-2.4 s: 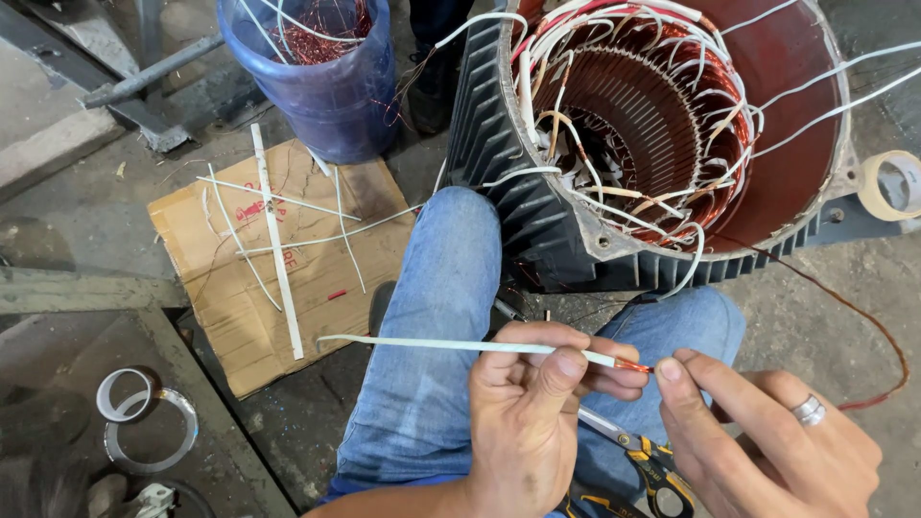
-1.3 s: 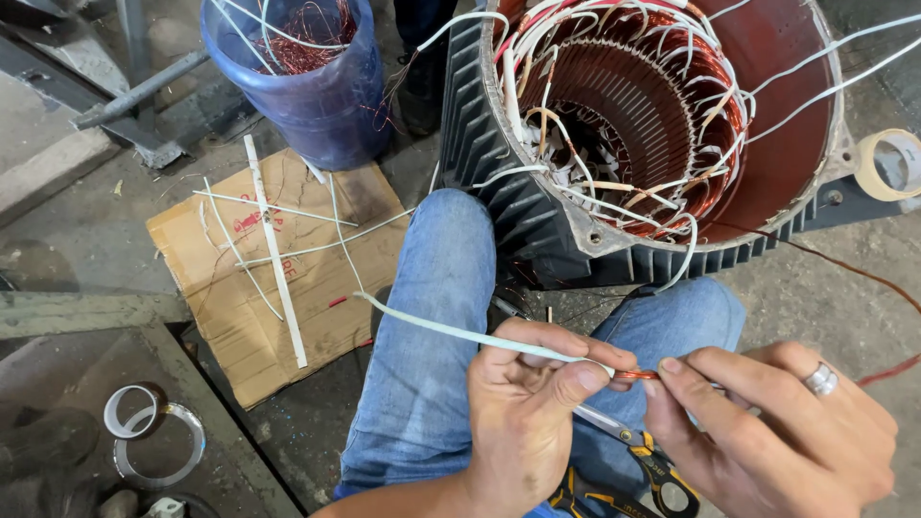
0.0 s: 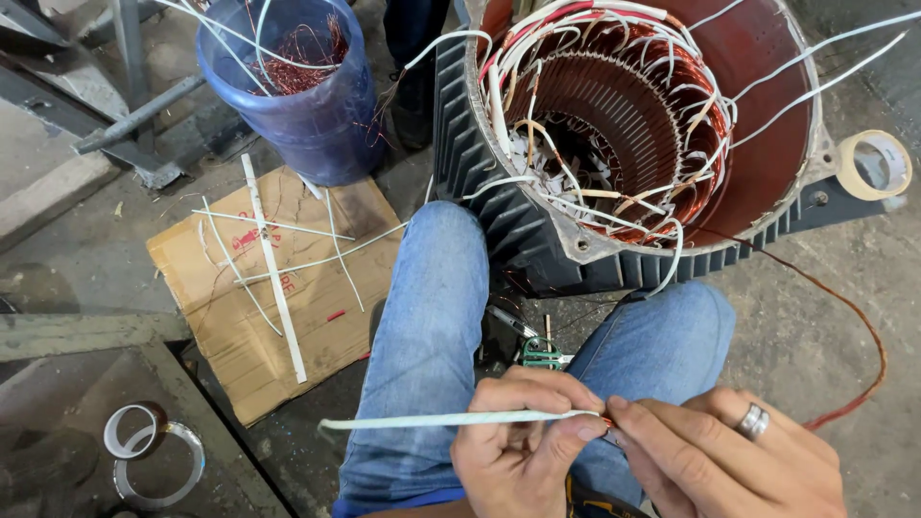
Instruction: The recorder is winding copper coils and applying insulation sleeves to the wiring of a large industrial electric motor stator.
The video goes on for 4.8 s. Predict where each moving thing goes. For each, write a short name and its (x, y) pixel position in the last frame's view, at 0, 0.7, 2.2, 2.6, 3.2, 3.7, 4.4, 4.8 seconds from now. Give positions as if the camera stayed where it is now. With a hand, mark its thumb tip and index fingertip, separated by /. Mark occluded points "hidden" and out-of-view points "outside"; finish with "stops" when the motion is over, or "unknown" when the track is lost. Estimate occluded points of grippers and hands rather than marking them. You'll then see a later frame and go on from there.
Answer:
long white insulation sleeve: (460, 419) (445, 413) (449, 388) (449, 385) (413, 344) (347, 230) (391, 93) (324, 360)
twisted copper lead wire: (881, 353) (887, 349) (858, 340) (818, 333) (645, 346) (624, 349) (619, 271) (666, 321)
left hand: (599, 423)/(555, 407) (603, 432)/(581, 414) (592, 422)/(583, 405) (603, 421)/(592, 403) (448, 318)/(500, 318) (519, 276)/(555, 325) (498, 185)/(554, 234) (430, 339)/(508, 373)
right hand: (622, 426)/(621, 407) (623, 418)/(616, 409) (641, 446)/(640, 391) (629, 422)/(640, 376) (659, 340)/(650, 316) (603, 342)/(602, 316) (614, 286)/(608, 273) (731, 294)/(710, 220)

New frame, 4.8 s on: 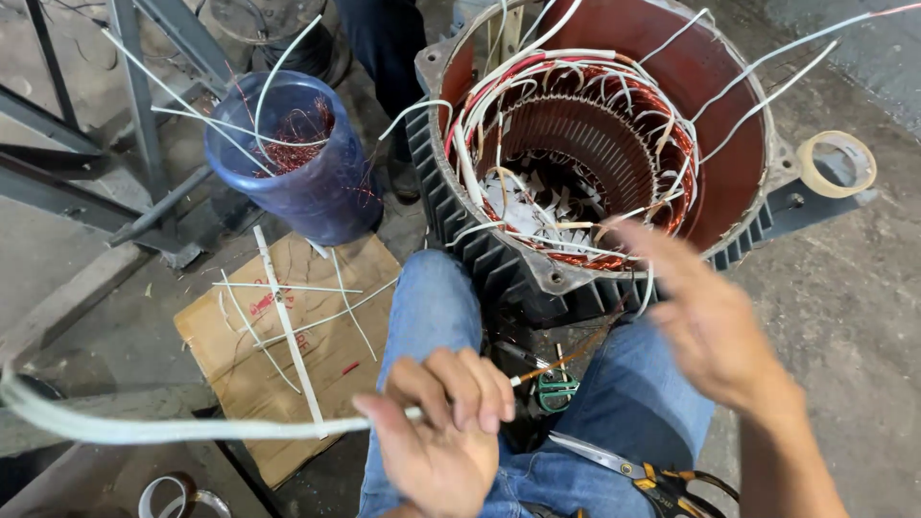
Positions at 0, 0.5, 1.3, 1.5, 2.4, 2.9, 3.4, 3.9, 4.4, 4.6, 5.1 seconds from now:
long white insulation sleeve: (259, 429) (443, 484) (237, 454) (254, 414) (306, 350) (280, 382) (196, 265) (259, 225) (220, 211) (239, 220) (273, 248)
twisted copper lead wire: (578, 347) (612, 337) (553, 407) (526, 391) (534, 302) (539, 288) (452, 318) (565, 250) (502, 293) (499, 289) (556, 293)
left hand: (361, 395)/(439, 416) (489, 440)/(526, 432) (283, 422)/(358, 428) (271, 397)/(366, 420) (317, 312)/(376, 331) (350, 334)/(384, 336) (210, 276)/(289, 299) (338, 255)/(399, 286) (244, 250)/(321, 263) (282, 243)/(353, 263) (318, 255)/(394, 270)
right hand: (655, 309)/(626, 242) (708, 277)/(708, 224) (550, 400)/(543, 381) (531, 387)/(528, 379) (685, 305)/(721, 249) (667, 338)/(668, 283) (474, 326)/(469, 313) (485, 299)/(474, 308) (529, 304)/(528, 296) (518, 297)/(515, 291) (538, 317)/(529, 284)

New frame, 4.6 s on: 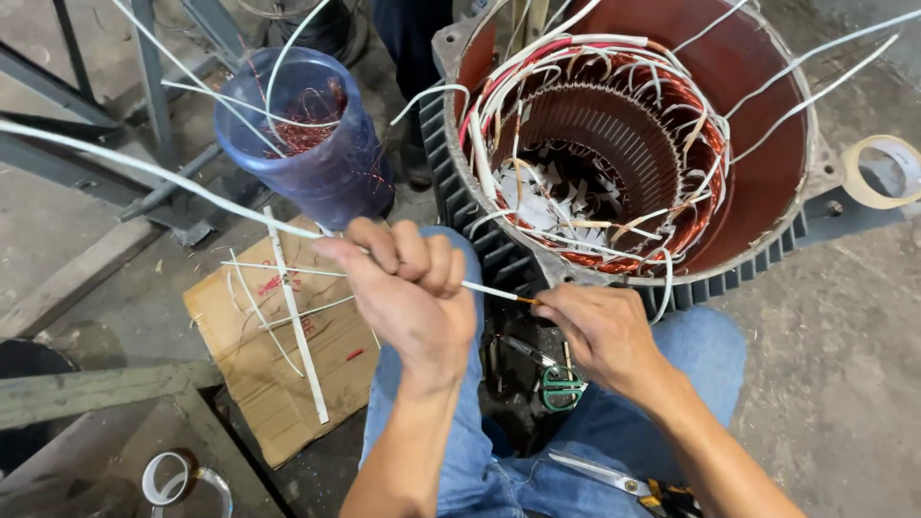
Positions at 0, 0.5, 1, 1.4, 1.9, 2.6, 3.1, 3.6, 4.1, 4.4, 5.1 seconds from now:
long white insulation sleeve: (266, 222) (298, 249) (321, 378) (320, 439) (345, 367) (329, 300) (351, 297) (407, 320) (392, 419) (421, 433) (403, 313)
twisted copper lead wire: (528, 301) (590, 310) (668, 321) (695, 316) (689, 311) (680, 304) (687, 304) (695, 305) (702, 305) (708, 299) hidden
left hand: (309, 246)/(379, 269) (346, 262)/(424, 282) (36, 399)/(102, 396) (44, 372)/(53, 421) (92, 349)/(190, 376) (326, 325)/(406, 337) (332, 294)/(416, 344) (314, 300)/(379, 284) (71, 352)/(181, 400) (105, 377)/(238, 431) (271, 296)/(342, 318)
right hand: (544, 307)/(542, 300) (564, 329)/(556, 293) (466, 378)/(433, 356) (445, 440)/(403, 416) (526, 375)/(522, 347) (526, 360)/(527, 346) (580, 312)/(596, 307) (545, 360)/(534, 318) (450, 422)/(462, 411) (442, 437)/(469, 423) (528, 303)/(548, 308)

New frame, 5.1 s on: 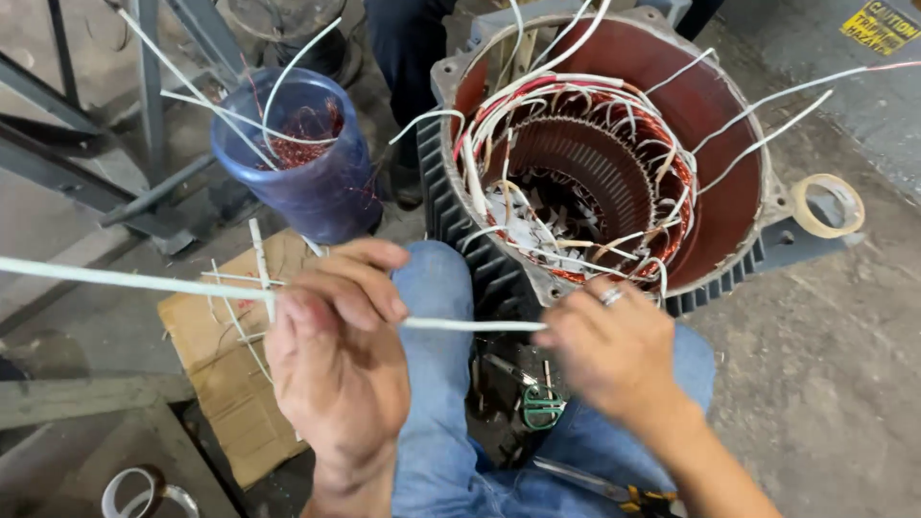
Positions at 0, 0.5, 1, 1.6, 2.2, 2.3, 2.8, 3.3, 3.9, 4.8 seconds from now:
long white insulation sleeve: (424, 324) (412, 298) (445, 402) (505, 395) (525, 353) (508, 338) (523, 413) (473, 366) (518, 434) (483, 385)
twisted copper lead wire: hidden hidden (735, 315) (754, 319) (759, 325) (759, 326) (763, 331) (747, 329) (768, 327) (725, 308)
left hand: (315, 298)/(376, 323) (198, 268)/(262, 280) (177, 306)/(272, 375) (324, 339)/(423, 374) (395, 291)/(455, 367) (374, 282)/(440, 359) (393, 370)/(466, 394) (407, 329)/(434, 330) (290, 358)/(382, 403) (373, 350)/(441, 350)
right hand: (537, 321)/(555, 327) (570, 350)/(568, 332) (499, 421)/(503, 385) (529, 400)/(529, 392) (576, 346)/(601, 347) (609, 341)/(631, 343) (720, 316)/(700, 276) (525, 424)/(523, 353) (502, 429)/(513, 422) (608, 413)/(606, 353)

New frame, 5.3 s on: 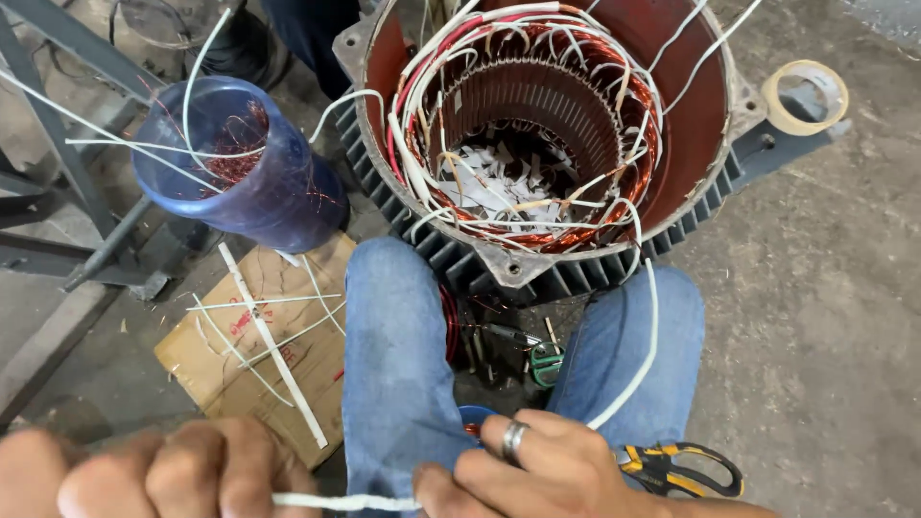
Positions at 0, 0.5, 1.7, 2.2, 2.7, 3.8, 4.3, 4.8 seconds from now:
long white insulation sleeve: (389, 504) (620, 426) (452, 465) (612, 435) (619, 411) (620, 431) (616, 427) (614, 412)
right hand: (435, 456)/(427, 474) (449, 460)/(467, 492) (480, 445)/(491, 446) (442, 457)/(502, 499) (477, 448)/(511, 479) (467, 440)/(505, 479) (451, 450)/(506, 493) (484, 436)/(484, 437)

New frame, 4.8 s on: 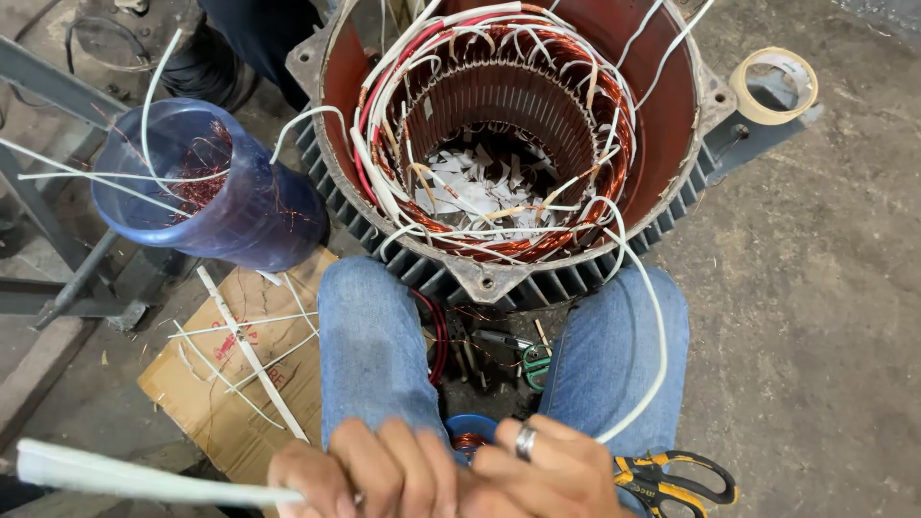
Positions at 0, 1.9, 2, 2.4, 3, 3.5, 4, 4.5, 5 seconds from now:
long white insulation sleeve: (604, 437) (608, 448) (608, 446) (485, 441) (629, 469) (627, 443) (675, 410) (686, 437) (670, 476)
left hand: (316, 503)/(340, 512) outside outside (183, 512)/outside outside (264, 435)/(353, 462) (375, 379)/(425, 409) (444, 377)/(506, 359) (65, 442)/(152, 365)
right hand: (475, 465)/(475, 466) (474, 462)/(493, 499) (483, 466)/(497, 497) (593, 390)/(606, 384) (464, 490)/(440, 498) (476, 456)/(471, 449) (516, 393)/(532, 387) (519, 471)/(527, 396) (532, 439)/(535, 436)

